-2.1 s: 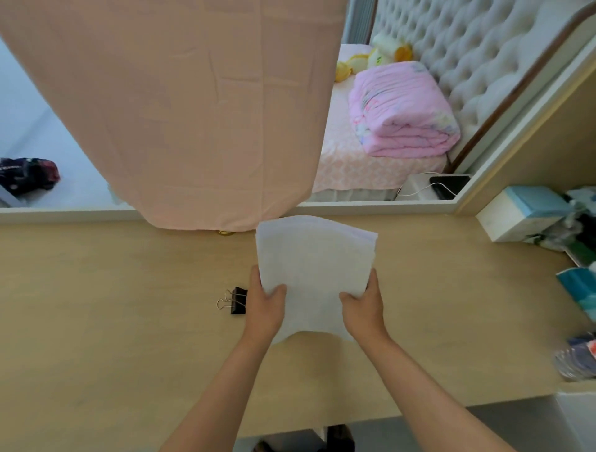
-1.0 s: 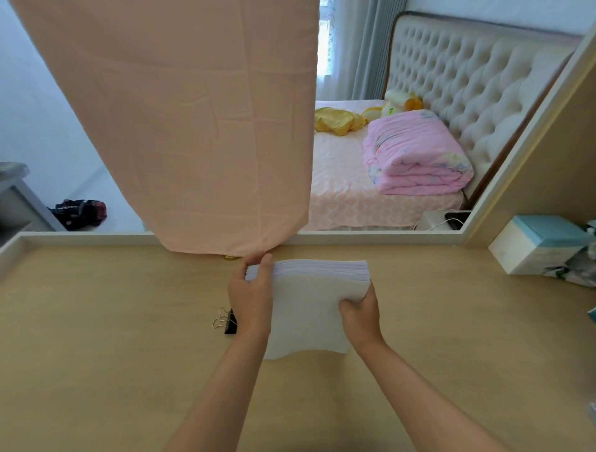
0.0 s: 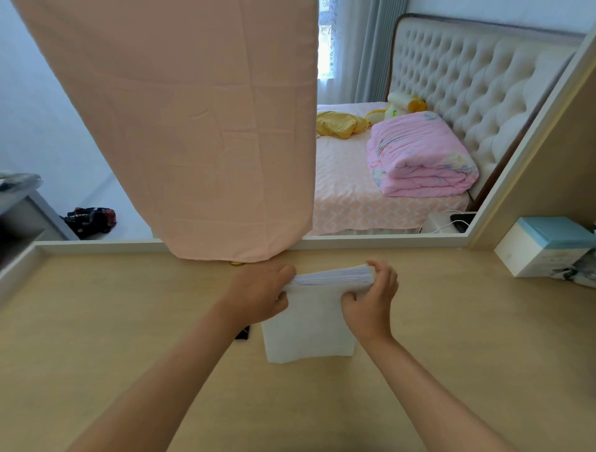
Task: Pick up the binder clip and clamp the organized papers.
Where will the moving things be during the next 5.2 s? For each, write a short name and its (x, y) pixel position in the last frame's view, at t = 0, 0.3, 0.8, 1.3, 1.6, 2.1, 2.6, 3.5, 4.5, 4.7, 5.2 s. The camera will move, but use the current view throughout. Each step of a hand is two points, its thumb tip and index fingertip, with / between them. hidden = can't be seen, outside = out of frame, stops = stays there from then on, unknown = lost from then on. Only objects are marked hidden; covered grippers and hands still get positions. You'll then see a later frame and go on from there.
stack of white paper: (312, 315) (308, 317) (294, 307) (319, 305) (316, 339) (313, 313) (320, 317) (323, 320) (314, 329) stops
black binder clip: (243, 333) (243, 333) (243, 333) (243, 333) (243, 333) (243, 333) (243, 333) (243, 333) (243, 333) (243, 333) (248, 350)
left hand: (277, 296)/(279, 286) (277, 292)/(282, 285) (278, 279)/(280, 266) (225, 279)/(263, 292) (272, 329)/(277, 328) (270, 323)/(268, 298) (271, 302)/(263, 292) (349, 312)/(338, 290) (293, 314)/(282, 303) (219, 301)/(224, 305) (238, 359)/(245, 353)
right hand: (353, 298)/(359, 265) (297, 298)/(292, 281) (308, 276)/(307, 275) (364, 276)/(361, 268) (354, 325)/(358, 320) (358, 318)/(363, 298) (372, 325)/(368, 304) (371, 322)/(366, 305) (306, 318)/(321, 309) (305, 317)/(323, 308) (307, 313)/(323, 303)

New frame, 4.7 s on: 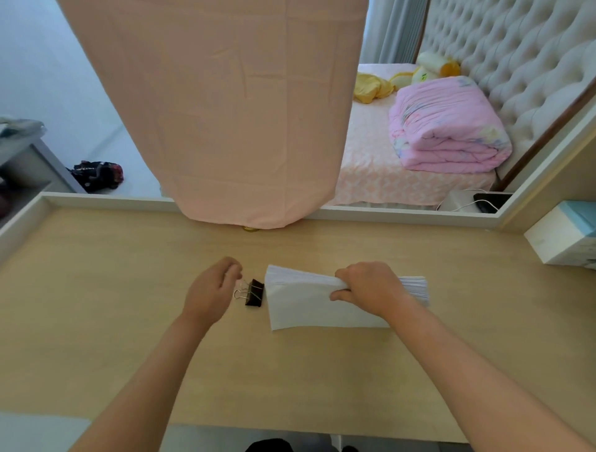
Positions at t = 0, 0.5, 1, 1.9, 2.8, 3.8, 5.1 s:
stack of white paper: (337, 302) (339, 301) (341, 299) (344, 302) (343, 299) (350, 297) (345, 299)
black binder clip: (254, 294) (261, 318) (331, 381) (348, 371) (348, 371) (354, 247) (354, 269)
left hand: (236, 267)/(241, 272) (251, 326)/(259, 320) (312, 378)/(318, 385) (327, 282)/(316, 270) (336, 284)/(328, 272) (337, 282)/(328, 272) (333, 278)/(325, 270)
right hand: (327, 291)/(346, 283) (328, 286)/(345, 278) (330, 281)/(347, 275) (331, 285)/(345, 273) (345, 309)/(346, 291) (359, 243)/(365, 248) (360, 280)/(356, 255)

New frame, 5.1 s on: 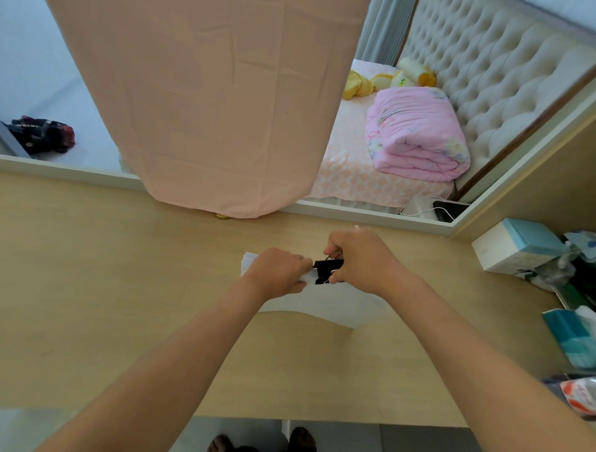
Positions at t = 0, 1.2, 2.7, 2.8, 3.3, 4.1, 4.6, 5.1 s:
stack of white paper: (314, 295) (309, 297) (307, 291) (307, 292) (302, 282) (305, 293) (298, 298) (300, 297)
black binder clip: (327, 270) (321, 271) (315, 266) (316, 265) (319, 255) (272, 275) (267, 280) (268, 283)
left hand: (304, 275)/(297, 266) (302, 273)/(293, 266) (304, 269)/(297, 260) (304, 270)/(297, 260) (317, 259)/(313, 258) (280, 300)/(276, 292) (276, 319)/(260, 306) (271, 309)/(252, 297)
right hand: (331, 280)/(329, 256) (322, 283)/(321, 255) (311, 290)/(314, 259) (319, 283)/(320, 259) (340, 258)/(349, 235) (333, 285)/(331, 282) (326, 316)/(332, 296) (325, 308)/(348, 288)

